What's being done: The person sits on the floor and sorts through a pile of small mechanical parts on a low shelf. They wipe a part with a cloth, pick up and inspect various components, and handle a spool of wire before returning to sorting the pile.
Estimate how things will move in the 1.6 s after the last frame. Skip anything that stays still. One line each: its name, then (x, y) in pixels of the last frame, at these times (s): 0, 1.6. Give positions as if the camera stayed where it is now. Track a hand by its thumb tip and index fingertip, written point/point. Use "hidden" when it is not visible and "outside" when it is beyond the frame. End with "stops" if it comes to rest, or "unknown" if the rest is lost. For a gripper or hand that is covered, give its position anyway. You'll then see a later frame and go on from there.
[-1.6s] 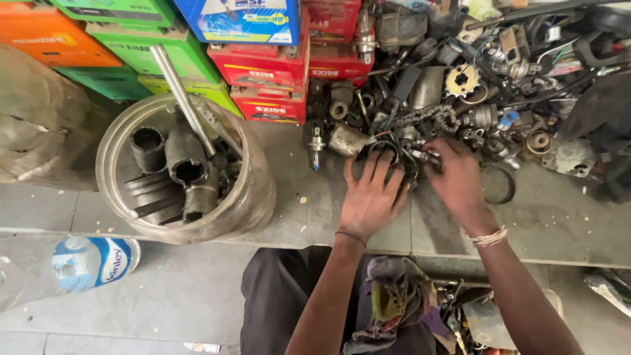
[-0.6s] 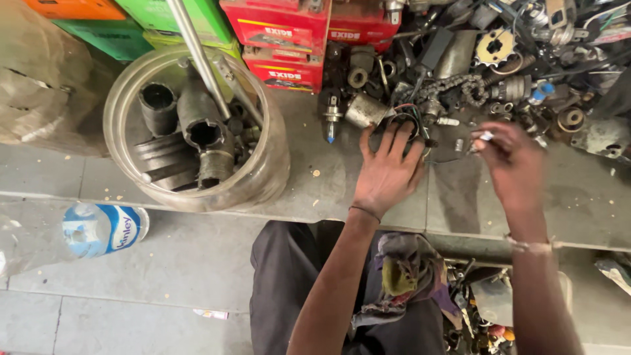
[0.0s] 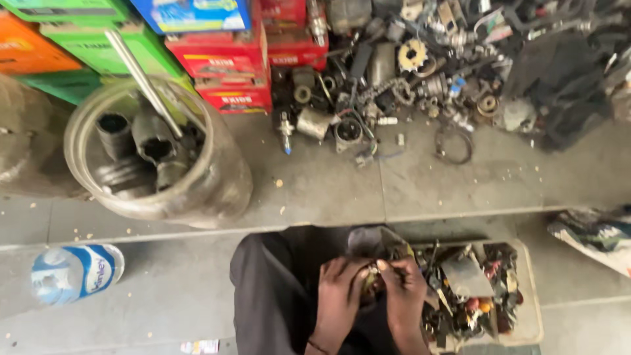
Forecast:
grey cloth rag: (373, 254) (356, 258)
left hand: (364, 273)/(368, 261) (328, 249)/(340, 267)
right hand: (383, 265)/(388, 269) (374, 269)/(376, 254)

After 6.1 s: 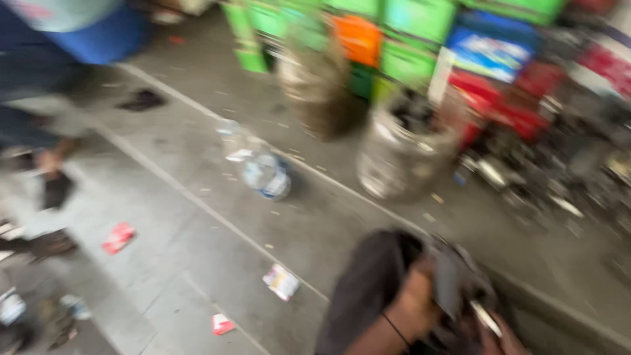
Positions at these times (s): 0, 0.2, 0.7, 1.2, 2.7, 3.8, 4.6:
spark plug: (485, 318) (460, 317) hidden hidden hidden hidden hidden
grey cloth rag: (452, 281) (439, 284) (452, 287) (444, 313) (455, 320) (450, 334) (430, 320)
left hand: (442, 258)/(469, 262) (416, 264)/(443, 265) (438, 283)/(452, 282) (456, 304)/(450, 315) (466, 308)/(482, 312) (479, 336)/(477, 319) (457, 304)/(457, 304)
right hand: (489, 316)/(482, 307) (471, 313)/(465, 301) (461, 309)/(467, 282) outside/(466, 348) (467, 340)/(478, 322) outside/(485, 343) (482, 347)/(481, 333)

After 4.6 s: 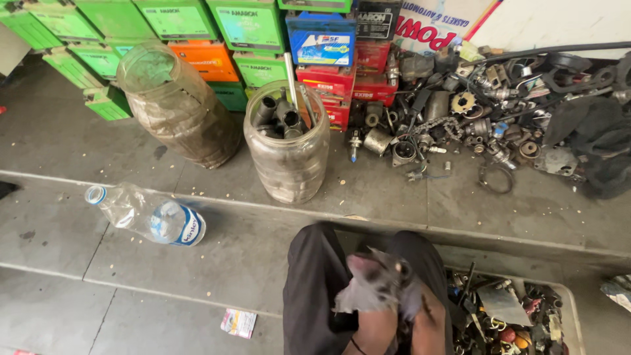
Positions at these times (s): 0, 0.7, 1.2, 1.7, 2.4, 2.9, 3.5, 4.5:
grey cloth rag: (377, 286) (387, 270) (383, 275) (364, 281) (344, 266) (361, 264) (356, 284) (354, 295)
left hand: (390, 262)/(391, 261) (374, 253)/(384, 250) (377, 251)/(392, 251) (367, 265)/(372, 250) (362, 248)/(370, 243) (373, 260)/(385, 261) (355, 270)/(348, 260) (352, 299)/(347, 296)
right hand: (422, 287)/(420, 275) (412, 280)/(412, 260) (442, 265)/(433, 242) (476, 278)/(445, 241) (390, 285)/(397, 268) (385, 282)/(389, 259) (428, 123)/(426, 114) (554, 297)/(564, 297)

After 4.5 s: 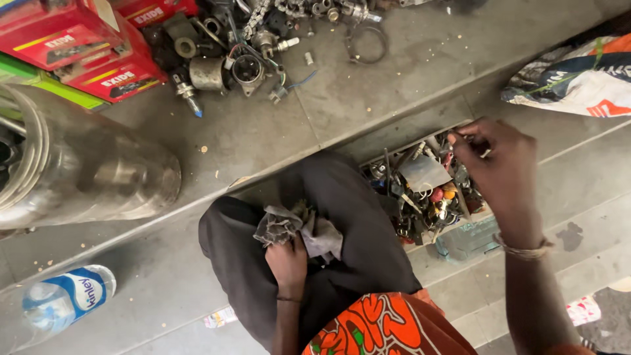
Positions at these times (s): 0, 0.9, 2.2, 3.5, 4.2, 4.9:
round metal housing: (246, 69) (246, 69) (246, 69) outside outside outside
green and white wire with connector: (277, 73) (277, 73) (277, 73) (277, 73) (274, 53) outside
left hand: (297, 232)/(292, 231) (240, 158)/(233, 152) (253, 132)/(239, 133) (252, 131)/(244, 132) (253, 131)/(243, 135) (265, 104)/(249, 78)
right hand: (454, 139)/(462, 134) (326, 125)/(323, 113) outside outside (299, 75)/(310, 64) outside

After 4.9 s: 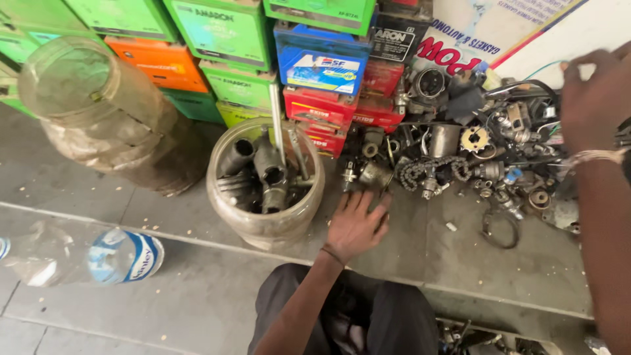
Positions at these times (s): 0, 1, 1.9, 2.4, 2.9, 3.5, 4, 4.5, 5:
green and white wire with connector: (542, 69) (508, 153) stops
metal roller chain: (434, 168) (420, 193) hidden hidden (537, 94) stops
silver headlight bulb: (430, 184) (430, 184) (430, 184) (420, 198) hidden hidden hidden hidden hidden
left hand: (384, 219)/(386, 195) (380, 205)/(374, 163) (382, 208)/(375, 165) (381, 211)/(373, 165) stops
right hand: (567, 70)/(581, 76) (432, 193)/(430, 182) (514, 119)/(504, 104) (414, 222)/(413, 196) (591, 114)/(586, 95) (629, 117)/(598, 100) (614, 105)/(608, 102) (565, 129)/(580, 123) (567, 127)/(560, 120)

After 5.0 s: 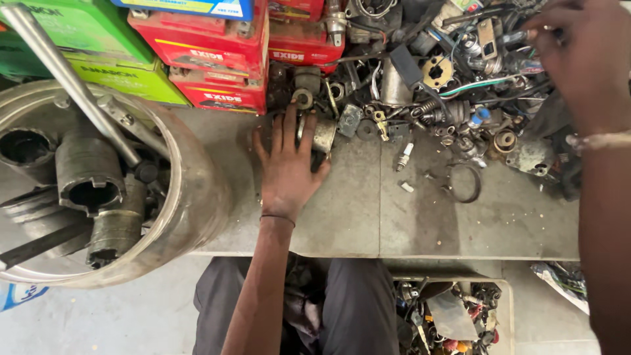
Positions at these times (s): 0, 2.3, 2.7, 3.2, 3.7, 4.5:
metal ring hose clamp: (463, 182) (463, 182) (463, 182) (490, 183) (495, 177) hidden
right hand: (542, 41)/(536, 33) (469, 21)/(480, 8) (467, 188)/(490, 171) (458, 183)/(500, 161) (445, 174)/(525, 137) outside

